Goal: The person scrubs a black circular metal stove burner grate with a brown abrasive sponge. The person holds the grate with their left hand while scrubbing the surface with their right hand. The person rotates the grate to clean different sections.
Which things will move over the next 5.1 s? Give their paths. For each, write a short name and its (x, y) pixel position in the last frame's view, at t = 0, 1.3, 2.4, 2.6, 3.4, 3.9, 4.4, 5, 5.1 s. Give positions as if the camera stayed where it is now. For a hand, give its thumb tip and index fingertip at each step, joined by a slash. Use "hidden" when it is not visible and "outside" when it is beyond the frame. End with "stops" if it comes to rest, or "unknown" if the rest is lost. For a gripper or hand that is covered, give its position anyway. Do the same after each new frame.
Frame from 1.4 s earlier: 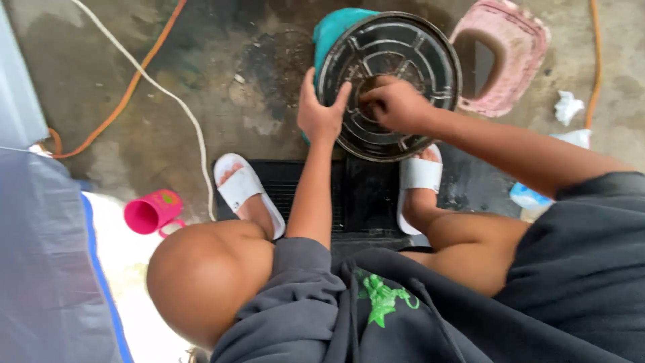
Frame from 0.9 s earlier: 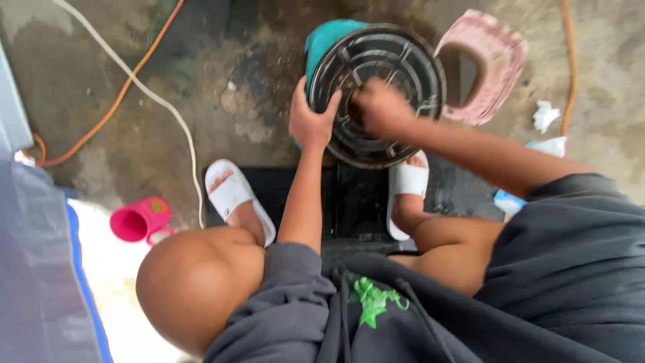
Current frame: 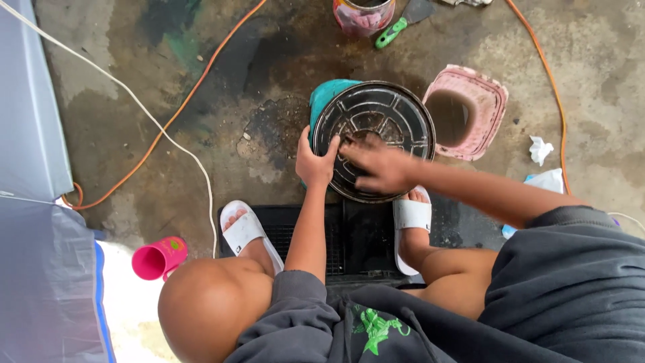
brown abrasive sponge: (355, 144) (367, 136) (372, 128) (365, 137) (362, 139) (362, 137) (362, 134) hidden hidden
left hand: (336, 136)/(307, 127) (321, 135)/(308, 127) stops
right hand: (355, 184)/(341, 149) (357, 175)/(345, 134) (362, 161)/(351, 122) (356, 178)/(342, 140) (358, 179)/(341, 144) (346, 205)/(330, 161) (348, 192)/(339, 143) (344, 202)/(336, 151) (346, 199)/(336, 149)

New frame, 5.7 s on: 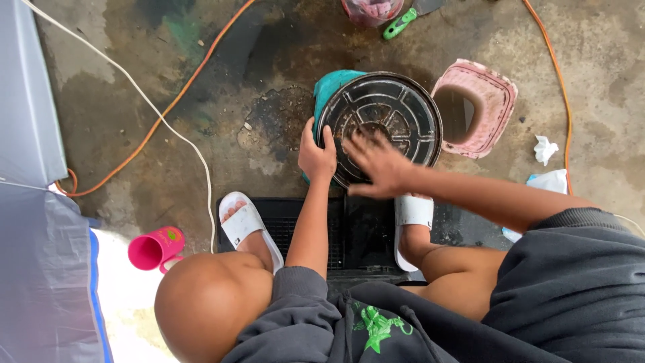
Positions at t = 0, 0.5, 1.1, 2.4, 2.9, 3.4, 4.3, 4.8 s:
right hand: (345, 194)/(341, 140) (344, 207)/(338, 150) (342, 209)/(336, 150) (343, 180)/(346, 129) (338, 203)/(337, 149) (343, 180)/(349, 127) (342, 182)/(344, 130) (338, 185)/(342, 136)

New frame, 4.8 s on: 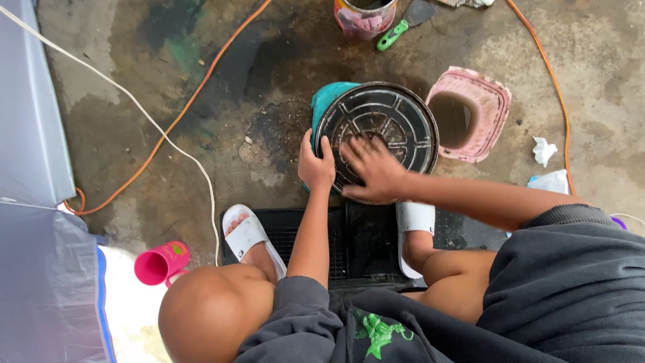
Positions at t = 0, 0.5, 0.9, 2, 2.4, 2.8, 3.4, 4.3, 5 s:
right hand: (338, 194)/(340, 146) (343, 198)/(343, 145) (342, 199)/(342, 148) (342, 198)/(340, 150) (339, 201)/(337, 151) (343, 190)/(342, 141) (345, 186)/(346, 139) (349, 180)/(355, 131) (339, 197)/(348, 146)

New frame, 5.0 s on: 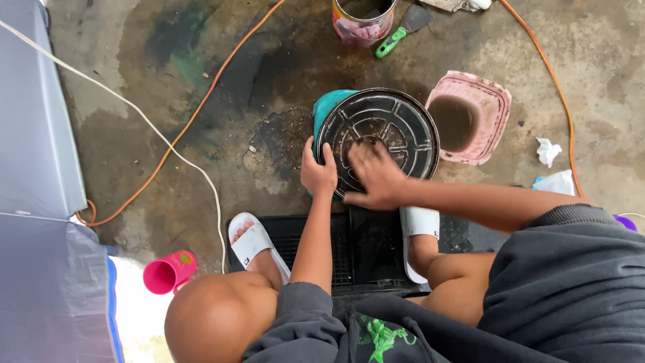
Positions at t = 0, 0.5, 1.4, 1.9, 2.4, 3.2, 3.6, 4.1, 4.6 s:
right hand: (342, 203)/(350, 153) (347, 185)/(354, 137) (349, 186)/(357, 137) (344, 210)/(349, 158) (347, 191)/(358, 141) (345, 191)/(354, 144) (348, 189)/(357, 142) (340, 190)/(354, 144) (341, 199)/(354, 154)

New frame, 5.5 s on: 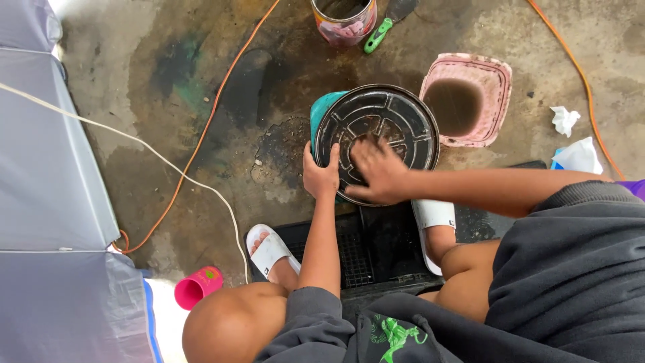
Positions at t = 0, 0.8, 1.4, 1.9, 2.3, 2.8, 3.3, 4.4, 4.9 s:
brown abrasive sponge: hidden (372, 126) (370, 124) (369, 131) (368, 136) (365, 150) (370, 139) (369, 134) (369, 153)
right hand: (343, 195)/(353, 151) (347, 180)/(354, 137) (345, 180)/(353, 134) (342, 211)/(347, 162) (347, 188)/(349, 145) (343, 210)/(344, 161) (343, 195)/(352, 149) (348, 186)/(351, 139) (348, 207)/(348, 159)

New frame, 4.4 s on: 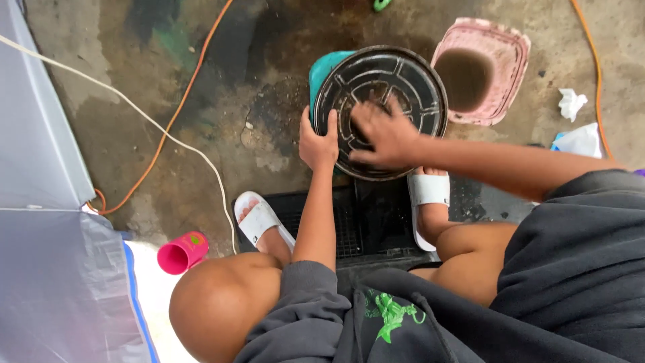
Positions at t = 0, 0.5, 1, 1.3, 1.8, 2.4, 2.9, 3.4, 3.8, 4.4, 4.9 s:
brown abrasive sponge: (375, 102) (373, 123) (392, 129) (387, 131) (372, 137) (361, 134) (363, 141) (369, 134) (376, 127) (371, 121) (373, 114)
right hand: (347, 157)/(354, 106) (346, 180)/(349, 128) (378, 183)/(377, 137) (390, 161)/(371, 141) (385, 165)/(369, 141) (367, 157)/(355, 137) (366, 179)/(361, 158) (382, 140)/(373, 141) (377, 139)/(381, 133) (381, 130)/(378, 127) (363, 159)/(365, 125)

